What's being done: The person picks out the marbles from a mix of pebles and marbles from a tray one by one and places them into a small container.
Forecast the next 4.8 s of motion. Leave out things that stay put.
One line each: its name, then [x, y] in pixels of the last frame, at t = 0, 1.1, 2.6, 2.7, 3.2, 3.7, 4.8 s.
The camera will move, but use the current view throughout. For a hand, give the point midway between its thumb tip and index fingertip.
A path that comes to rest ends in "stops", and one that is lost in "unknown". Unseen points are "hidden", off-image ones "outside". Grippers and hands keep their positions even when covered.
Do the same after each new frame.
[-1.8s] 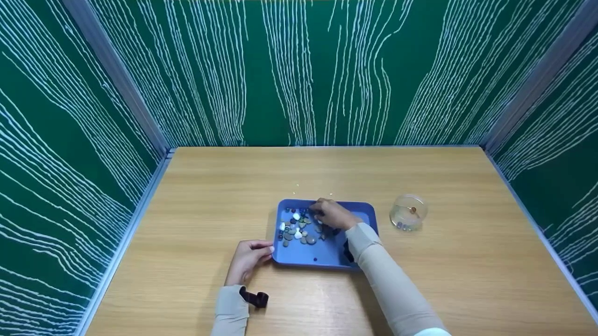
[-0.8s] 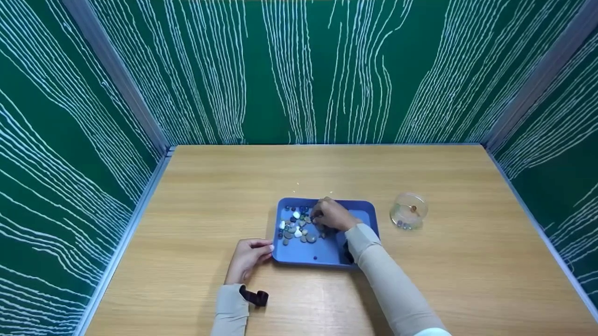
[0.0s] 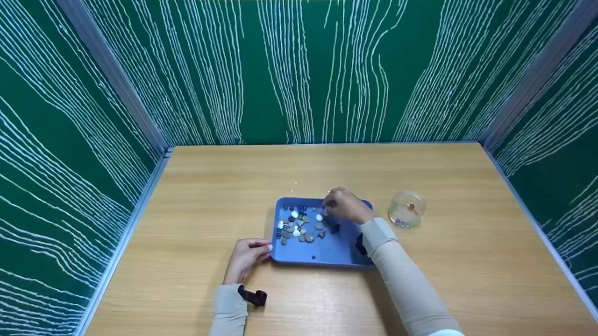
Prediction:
clear glass marble: [324, 206] [364, 199] [403, 200] [404, 200] hidden hidden hidden
right hand: [336, 206] [375, 196] [416, 199] [417, 199] [419, 200] [416, 201] [384, 195]

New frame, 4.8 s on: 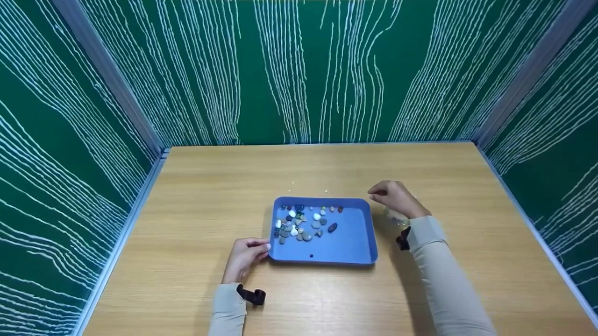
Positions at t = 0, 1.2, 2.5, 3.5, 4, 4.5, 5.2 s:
pale green glass marble: hidden hidden [297, 214] [304, 207] [331, 201] [358, 200] [394, 199]
right hand: [381, 194] [329, 200] [307, 213] [316, 207] [341, 202] [369, 199] [405, 196]

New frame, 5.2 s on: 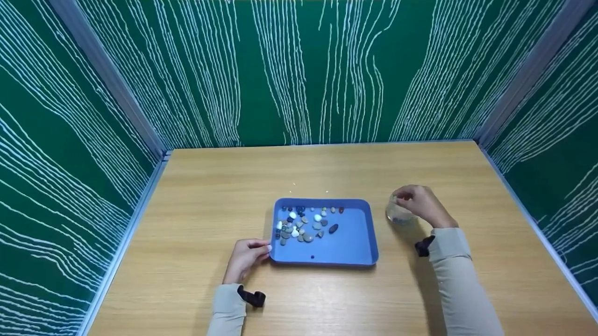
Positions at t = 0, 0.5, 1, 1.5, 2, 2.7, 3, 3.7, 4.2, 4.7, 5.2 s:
right hand: [405, 197] [413, 197] [414, 200] [408, 199] [389, 197] [353, 196] [341, 198] [320, 202] [316, 206] [315, 208] [317, 213]

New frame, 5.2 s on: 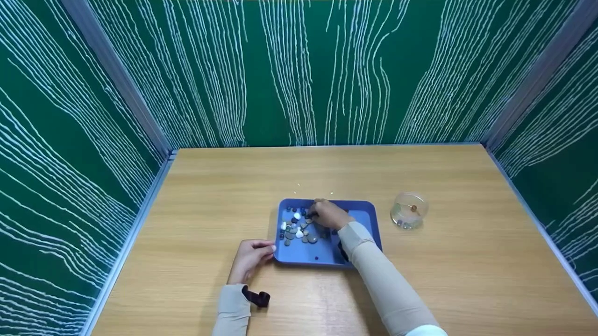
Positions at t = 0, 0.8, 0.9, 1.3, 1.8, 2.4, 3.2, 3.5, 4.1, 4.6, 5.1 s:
green glass marble: [310, 213] [317, 212] [318, 212] [326, 209] [344, 207] [371, 204] [409, 203] [410, 203] [410, 205] [406, 206] hidden
right hand: [321, 214] [328, 214] [330, 213] [337, 209] [356, 206] [382, 203] [419, 202] [422, 203] [422, 205] [421, 206] [413, 201]

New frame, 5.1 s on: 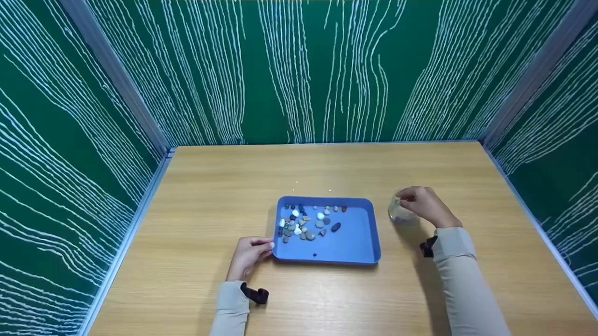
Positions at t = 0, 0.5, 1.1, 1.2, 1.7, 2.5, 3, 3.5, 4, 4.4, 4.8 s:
right hand: [410, 198] [387, 193] [355, 195] [350, 196] [327, 201] [302, 213] [299, 222] [299, 224] [298, 223] [302, 221] [309, 220]

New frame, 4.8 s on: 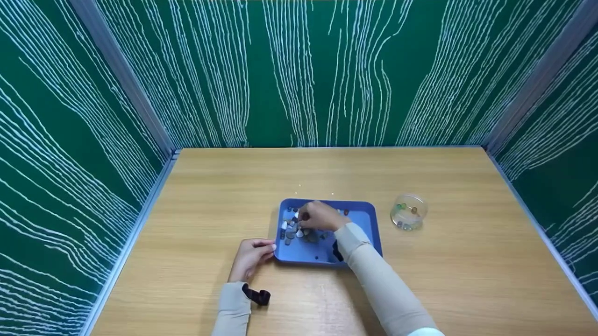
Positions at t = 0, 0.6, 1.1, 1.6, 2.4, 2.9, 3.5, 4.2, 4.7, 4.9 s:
clear glass marble: [298, 223] [316, 218] [331, 214] [351, 210] [385, 204] [403, 204] [408, 203] hidden hidden hidden
right hand: [311, 222] [326, 216] [343, 214] [364, 208] [397, 203] [416, 203] [421, 202] [411, 198] [390, 196] [382, 194]

